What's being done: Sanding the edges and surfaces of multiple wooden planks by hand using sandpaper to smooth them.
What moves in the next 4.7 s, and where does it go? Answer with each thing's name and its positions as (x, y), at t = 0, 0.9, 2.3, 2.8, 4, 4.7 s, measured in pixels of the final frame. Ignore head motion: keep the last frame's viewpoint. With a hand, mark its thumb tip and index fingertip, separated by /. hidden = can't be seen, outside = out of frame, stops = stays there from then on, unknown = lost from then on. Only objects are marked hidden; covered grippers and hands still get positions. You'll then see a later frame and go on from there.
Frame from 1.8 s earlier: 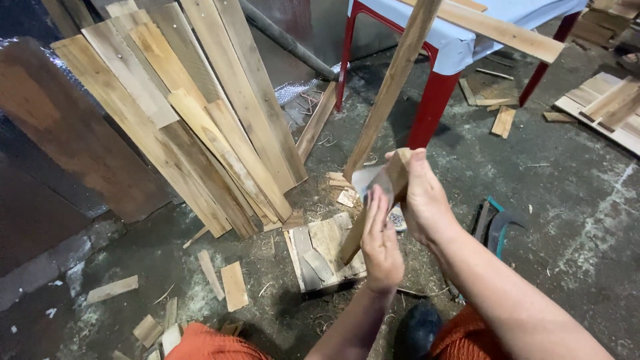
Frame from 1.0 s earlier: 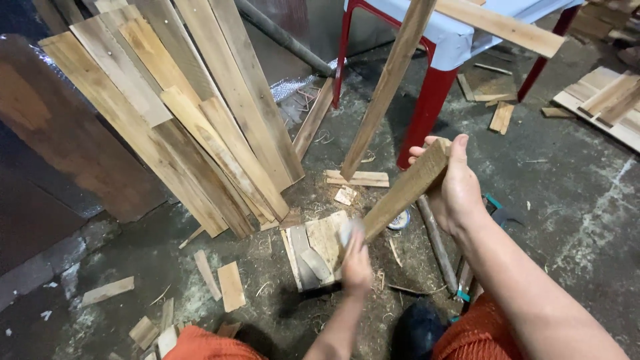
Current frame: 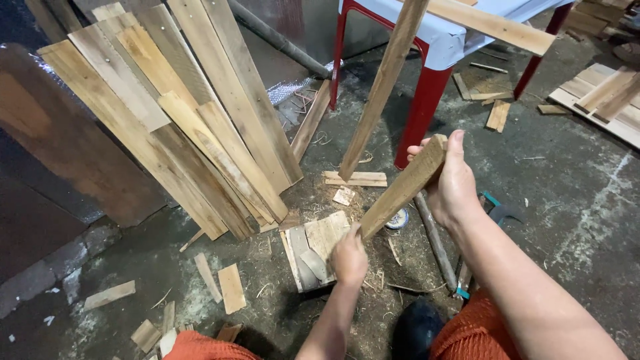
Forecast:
narrow thick wooden plank: (398, 193) (390, 192) (398, 185) (389, 189) (386, 202) (382, 207)
piece of sandpaper: (354, 231) (371, 203) (367, 191) (383, 161) (335, 247) (337, 246)
left hand: (358, 238)/(359, 221) (379, 210)/(382, 208) (399, 220)/(386, 190) (392, 196)/(386, 162) (339, 253)/(339, 250) (342, 250)/(340, 249)
right hand: (470, 132)/(424, 141) (427, 148)/(398, 152) (429, 147)/(400, 150) (415, 151)/(387, 135) (433, 148)/(404, 135) (424, 154)/(395, 138)

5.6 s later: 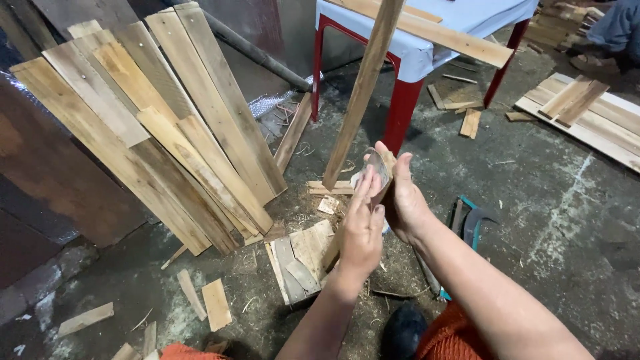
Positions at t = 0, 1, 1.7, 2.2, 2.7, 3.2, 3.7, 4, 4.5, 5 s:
narrow thick wooden plank: (382, 185) (360, 206) (358, 207) (360, 211) (332, 245) (356, 195) stops
piece of sandpaper: (372, 172) (327, 252) (319, 245) (344, 206) (351, 189) (341, 205) (339, 198) (337, 182) (322, 240) (324, 228)
left hand: (375, 199)/(376, 172) (329, 257)/(327, 251) (326, 251)/(326, 253) (349, 232)/(348, 209) (363, 221)/(360, 193) (357, 230)/(352, 207) (342, 222)/(343, 199) (344, 215)/(341, 188) (328, 247)/(324, 235) (330, 237)/(329, 227)
right hand: (420, 150)/(382, 140) (412, 152)/(375, 145) (404, 153)/(366, 151) (372, 161)/(375, 168) (378, 156)/(367, 153) (373, 155)/(355, 166) (382, 160)/(364, 179) (368, 168)/(359, 179) (387, 153)/(376, 157) (399, 147)/(372, 151)

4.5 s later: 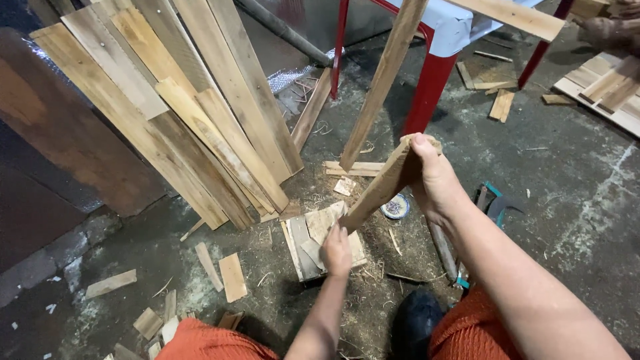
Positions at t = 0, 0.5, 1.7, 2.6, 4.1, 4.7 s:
narrow thick wooden plank: (382, 187) (385, 184) (380, 179) (388, 180) (385, 182) (395, 177)
piece of sandpaper: (340, 224) (343, 212) (373, 169) (355, 218) (348, 220) (365, 192)
left hand: (346, 231)/(343, 219) (349, 221)/(349, 211) (392, 200)/(386, 166) (363, 227)/(357, 211) (354, 222)/(349, 223) (371, 195)/(373, 186)
right hand: (419, 136)/(407, 140) (435, 129)/(402, 133) (420, 141)/(380, 137) (436, 125)/(395, 131) (428, 129)/(392, 133) (429, 124)/(402, 130)

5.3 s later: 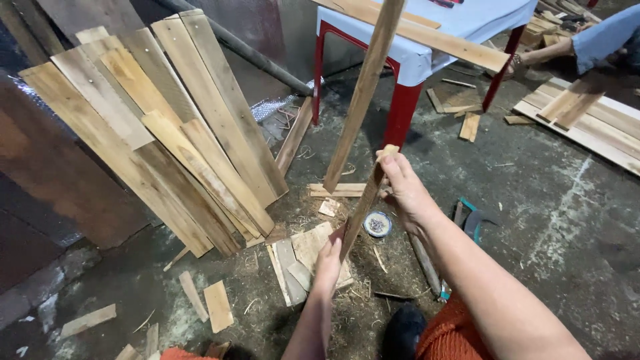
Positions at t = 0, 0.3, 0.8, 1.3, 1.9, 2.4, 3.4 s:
narrow thick wooden plank: (364, 204) (369, 195) (357, 199) (352, 206) (350, 193) (346, 191) (354, 215)
piece of sandpaper: (338, 235) (349, 186) (336, 215) (334, 263) (333, 232) (343, 209) (322, 241)
left hand: (341, 239)/(341, 235) (353, 206)/(360, 181) (345, 229)/(349, 224) (338, 262)/(333, 249) (351, 247)/(341, 228) (360, 233)/(347, 207) (318, 232)/(319, 233)
right hand: (383, 151)/(376, 154) (371, 164)/(368, 171) (365, 165)/(360, 166) (362, 163)/(363, 168) (358, 164)/(361, 162) (364, 167)/(357, 180) (353, 208)/(359, 198)

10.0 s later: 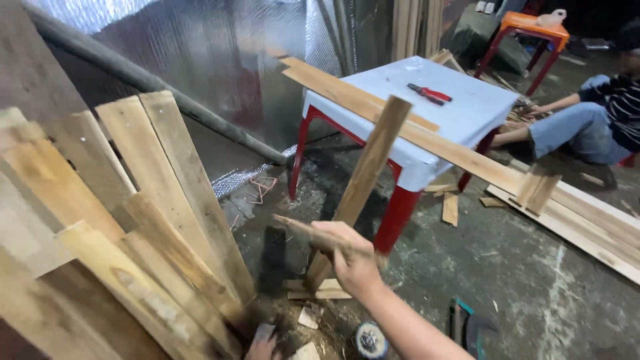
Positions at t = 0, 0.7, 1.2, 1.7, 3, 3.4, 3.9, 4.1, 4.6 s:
piece of sandpaper: (264, 333) (313, 293) (330, 285) (339, 335) (383, 315) (384, 331) outside outside (403, 325)
wide thin brown plank: (328, 240) (286, 352) (299, 347) (287, 349) outside outside outside outside outside
left hand: (286, 345)/(285, 322) (281, 353)/(278, 325) (296, 342)/(300, 330) (288, 337)/(287, 322) outside/(336, 258) outside/(328, 277) outside/(426, 343) outside/(412, 322) outside/(387, 308)
right hand: (321, 234)/(307, 219) (306, 355)/(299, 343) (332, 331)/(344, 270) (350, 359)/(355, 340) (375, 350)/(376, 302) outside/(380, 319) outside/(405, 349) outside/(389, 357) (385, 353)/(396, 309)

